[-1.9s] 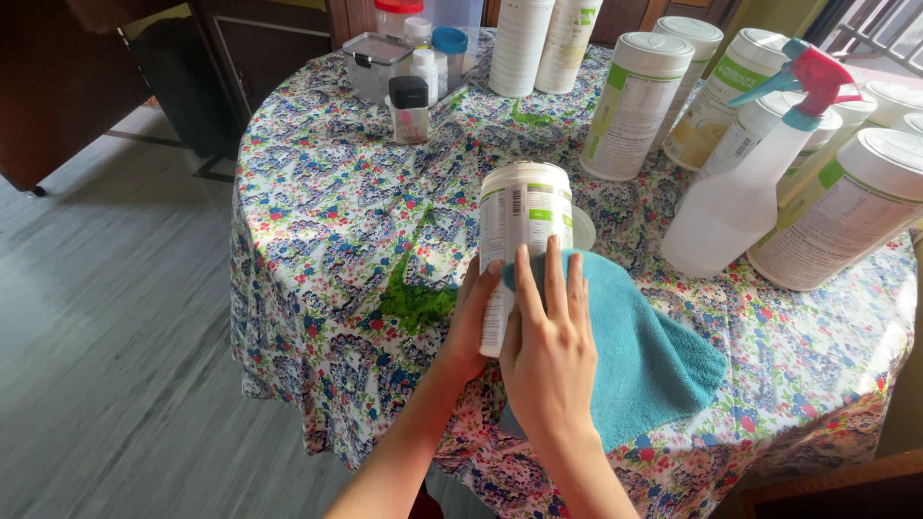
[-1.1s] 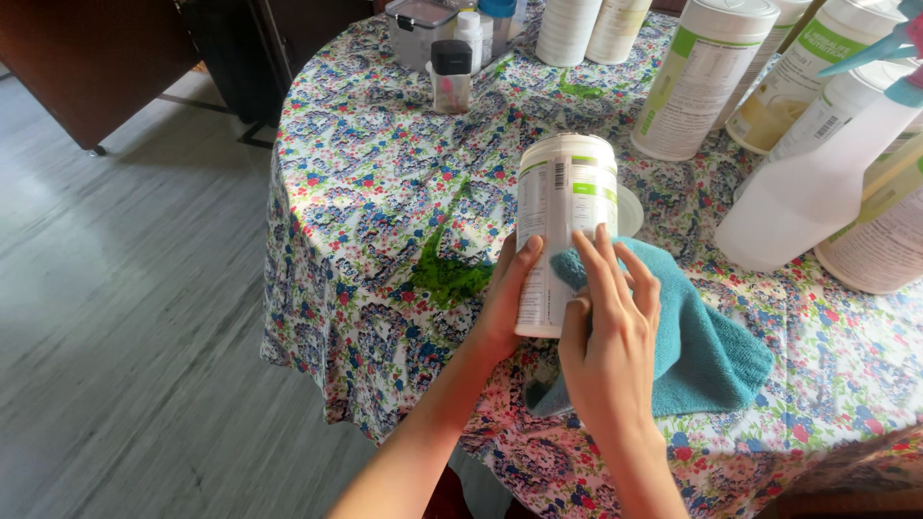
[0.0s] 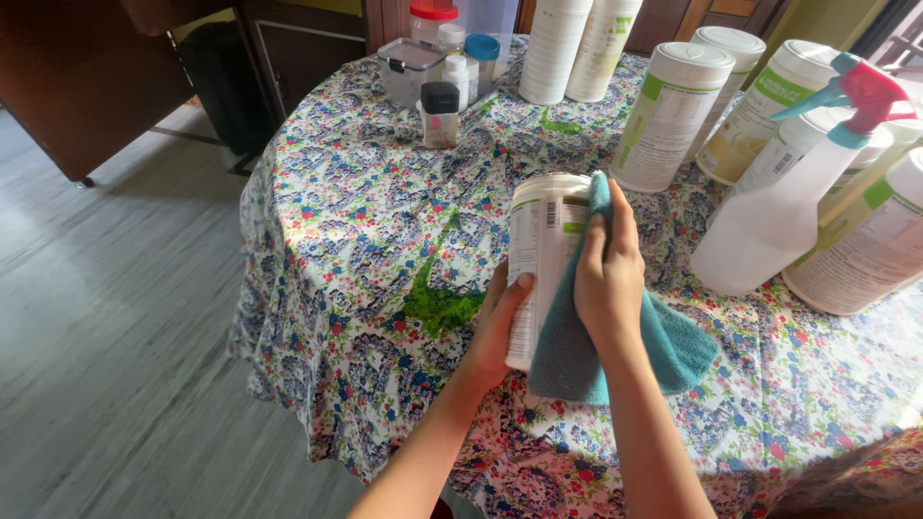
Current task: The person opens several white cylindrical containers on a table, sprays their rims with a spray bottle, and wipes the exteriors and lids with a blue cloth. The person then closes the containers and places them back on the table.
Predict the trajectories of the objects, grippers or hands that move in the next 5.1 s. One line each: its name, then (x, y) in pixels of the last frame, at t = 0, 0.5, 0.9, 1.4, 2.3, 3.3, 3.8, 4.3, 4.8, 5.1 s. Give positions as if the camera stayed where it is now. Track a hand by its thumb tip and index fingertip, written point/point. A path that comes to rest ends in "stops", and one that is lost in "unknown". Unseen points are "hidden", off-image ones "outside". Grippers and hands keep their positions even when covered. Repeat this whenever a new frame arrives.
white container with green label: (545, 262) (557, 245) (548, 269) (481, 219) (492, 211) stops
white round lid: (612, 240) (612, 240) (612, 240) (612, 240) (602, 237) (542, 334) (555, 341) (558, 331) (566, 333) (560, 317)
blue cloth: (635, 332) (659, 353) (654, 337) (630, 338) (648, 338) (650, 353) (661, 353) (665, 355) (680, 358) (687, 371)
left hand: (524, 276)/(530, 256) (528, 278)/(540, 254) (527, 285)/(548, 259) (506, 251)/(434, 198) (574, 262)/(579, 252) (514, 313)/(547, 318) (518, 313)/(547, 310) (513, 315)/(538, 304) (522, 321)/(541, 300) (500, 313)/(521, 287)
right hand: (601, 222)/(614, 183) (545, 309)/(561, 248) (609, 236)/(621, 199) (682, 291)/(701, 272) (698, 301)/(710, 293) (559, 376)/(539, 337) (584, 326)/(571, 296) (604, 370)/(584, 341) (607, 315)/(595, 282) (616, 325)/(610, 294)

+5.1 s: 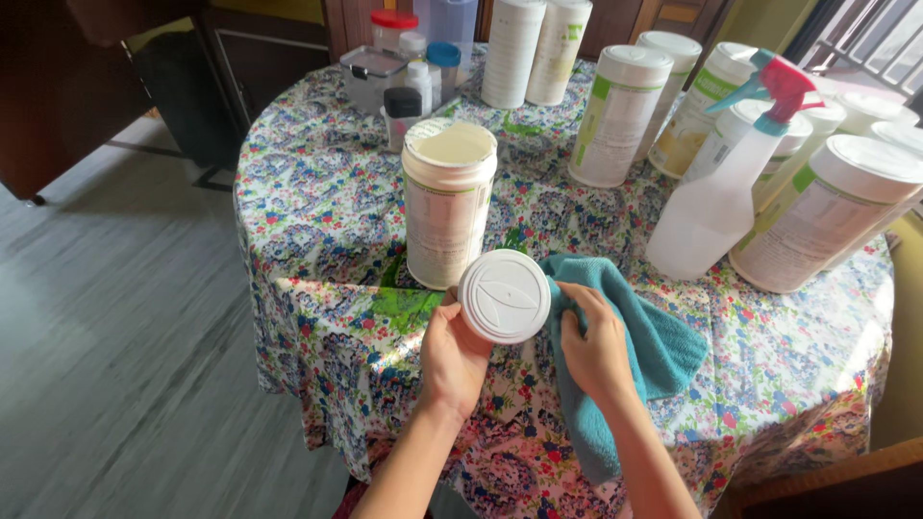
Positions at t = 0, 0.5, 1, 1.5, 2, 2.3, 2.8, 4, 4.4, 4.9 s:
white container with green label: (447, 206) (447, 206) (468, 202) (497, 235) (497, 235) (496, 236) (498, 234) (503, 238) (501, 234) (525, 145)
white round lid: (505, 296) (543, 239) (549, 146) (504, 160) (505, 161) (504, 164) (507, 164) (514, 174) (511, 165) (549, 81)
blue cloth: (635, 346) (578, 345) stops
left hand: (458, 301)/(477, 276) (498, 253)/(516, 237) (488, 194)/(431, 116) (506, 225)/(462, 144) (508, 228)/(461, 147) (506, 226)/(464, 144) (507, 227)/(461, 146) (515, 227)/(469, 151) (500, 276)/(461, 204) (523, 192)/(487, 115)
right hand: (567, 307)/(561, 278) (523, 290)/(547, 211) (522, 202)/(535, 127) (491, 212)/(482, 148) (513, 209)/(544, 151) (471, 194)/(542, 110) (494, 209)/(585, 115) (499, 213)/(554, 141) (495, 219)/(562, 138) (531, 140)/(592, 45)

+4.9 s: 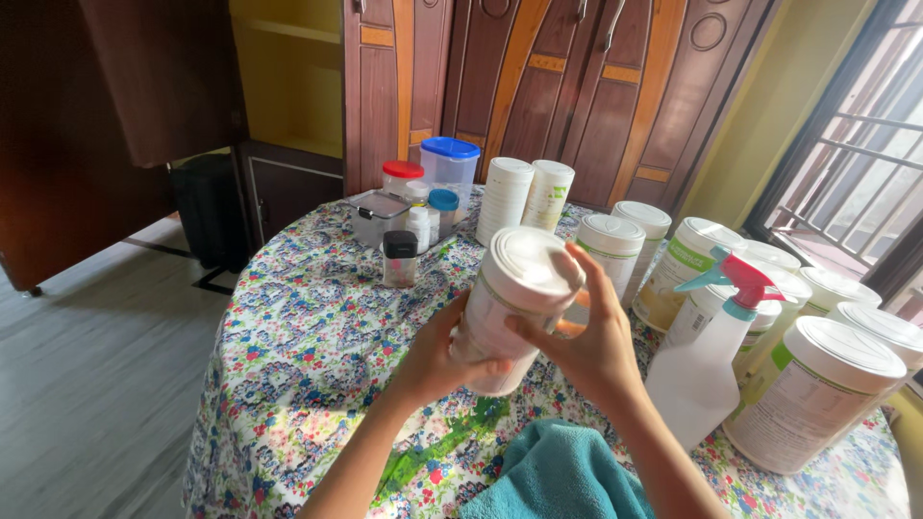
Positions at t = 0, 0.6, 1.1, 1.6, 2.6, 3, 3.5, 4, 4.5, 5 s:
white container with green label: (509, 320) (531, 255) (562, 259) stops
white round lid: (534, 265) (546, 206) (575, 215) stops
ribbed white container: (503, 199) (503, 199) (503, 199) (503, 199) (488, 207) (471, 206) (464, 305) (463, 429) (470, 431) (474, 420)
white round lid: (511, 169) (511, 169) (511, 169) (511, 169) (495, 164) (478, 188) (501, 274) (466, 382) (466, 375) (469, 369)
white container with green label: (606, 259) (606, 259) (618, 271) stops
left hand: (505, 368)/(475, 284) (534, 287)/(503, 239) (563, 289)/(524, 246) (528, 314)/(510, 292) (510, 313)/(496, 294) (505, 318)/(498, 297) (455, 410)/(413, 338) (484, 485)/(457, 374) (475, 472)/(460, 375) (474, 472)/(463, 379)
right hand: (512, 326)/(572, 243) (569, 276)/(633, 208) (609, 272)/(656, 227) (578, 245)/(601, 200) (477, 199)/(500, 148) (464, 220)/(481, 165) (464, 309)/(496, 228) (436, 416)/(456, 329) (459, 415)/(440, 336) (483, 323)/(486, 320)

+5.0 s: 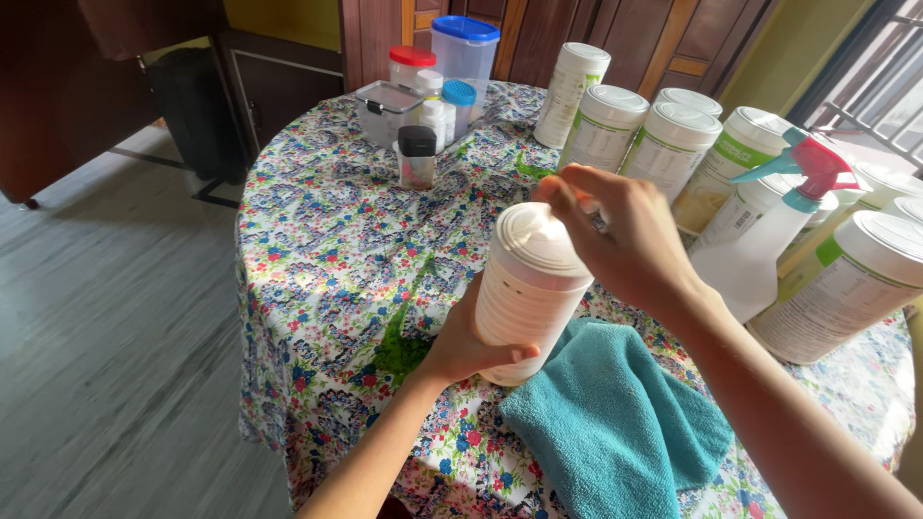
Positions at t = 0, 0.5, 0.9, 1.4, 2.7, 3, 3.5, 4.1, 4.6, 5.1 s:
ribbed white container: (526, 306) (526, 303) (523, 307) (527, 297) (518, 285) stops
white round lid: (544, 242) (543, 239) (542, 238) (602, 244) (570, 291) stops
spray bottle with pink head: (750, 257) (750, 257) (750, 257) (750, 257) (750, 257) (781, 261) (809, 261) (832, 412) (796, 487) (781, 481)
left hand: (533, 353)/(509, 267) (533, 352)/(509, 269) (530, 352)/(509, 272) (534, 354)/(509, 270) (821, 238)/(816, 163) (824, 211)/(745, 144) (850, 177)/(783, 113) (698, 234)/(671, 183) (508, 258)/(531, 237) (545, 268)/(561, 251)
right hand: (556, 193)/(549, 195) (538, 197)/(538, 203) (523, 292)/(506, 205) (619, 204)/(620, 211) (801, 199)/(848, 178) (787, 206)/(819, 176) (777, 181)/(827, 135) (742, 262)/(710, 234) (666, 347)/(633, 336) (654, 341)/(621, 325)

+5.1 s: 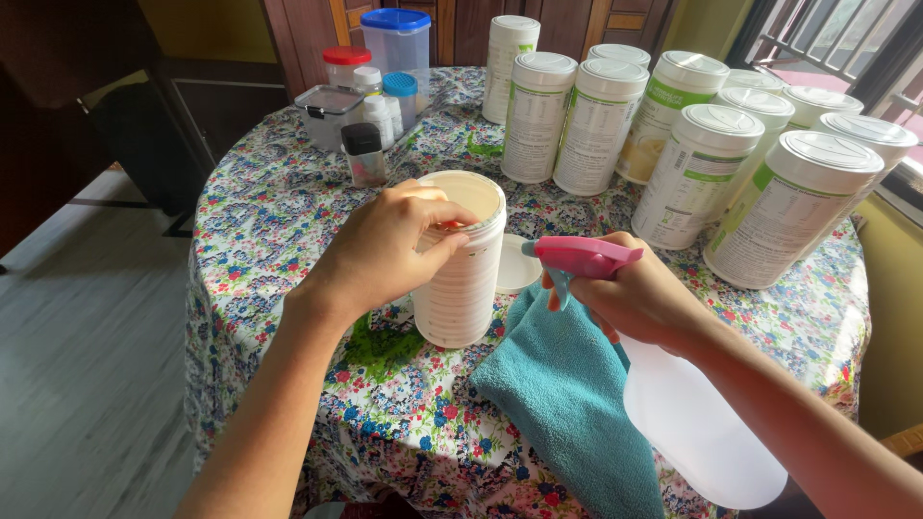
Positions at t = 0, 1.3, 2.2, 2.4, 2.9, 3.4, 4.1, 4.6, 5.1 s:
spray bottle with pink head: (681, 389) (694, 385) (698, 389) (697, 392) (693, 386) (718, 257) (697, 190) (693, 200) (685, 208)
left hand: (458, 236)/(473, 218) (455, 239)/(463, 226) (441, 232)/(459, 214) (409, 232)/(427, 225) (471, 197)/(480, 169) (725, 349)/(683, 197) (724, 247)/(690, 156) (704, 250)/(681, 173) (656, 244)/(659, 210)
right hand: (574, 288)/(545, 278) (569, 283)/(535, 261) (574, 283)/(535, 253) (567, 287)/(532, 269) (570, 281)/(535, 257) (702, 117)/(672, 83) (687, 197)/(696, 177) (677, 221)/(705, 194) (667, 272)/(659, 248)

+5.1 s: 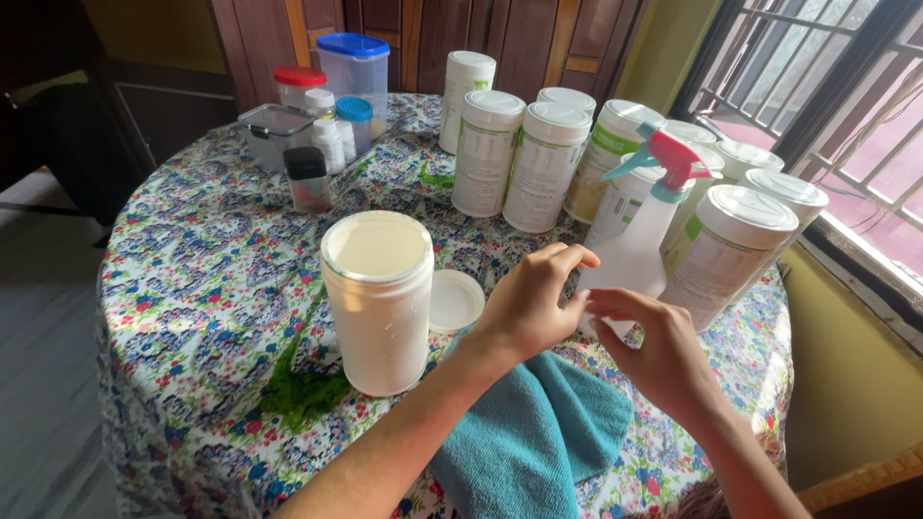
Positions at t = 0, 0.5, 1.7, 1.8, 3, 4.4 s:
blue cloth: (531, 430) (494, 461) (460, 407) (466, 400) (405, 345) (405, 374)
ribbed white container: (379, 304) (379, 304) (379, 304) (379, 304) (419, 367) (411, 353)
left hand: (587, 296)/(590, 263) outside/(488, 491) (405, 359)/(374, 323) (368, 346)/(311, 310) (373, 324)/(428, 323) (365, 323)/(421, 317)
right hand: (598, 325)/(591, 299) outside/(497, 505) (509, 360)/(515, 317) (530, 336)/(531, 309) (407, 348)/(383, 289) (438, 370)/(445, 319)

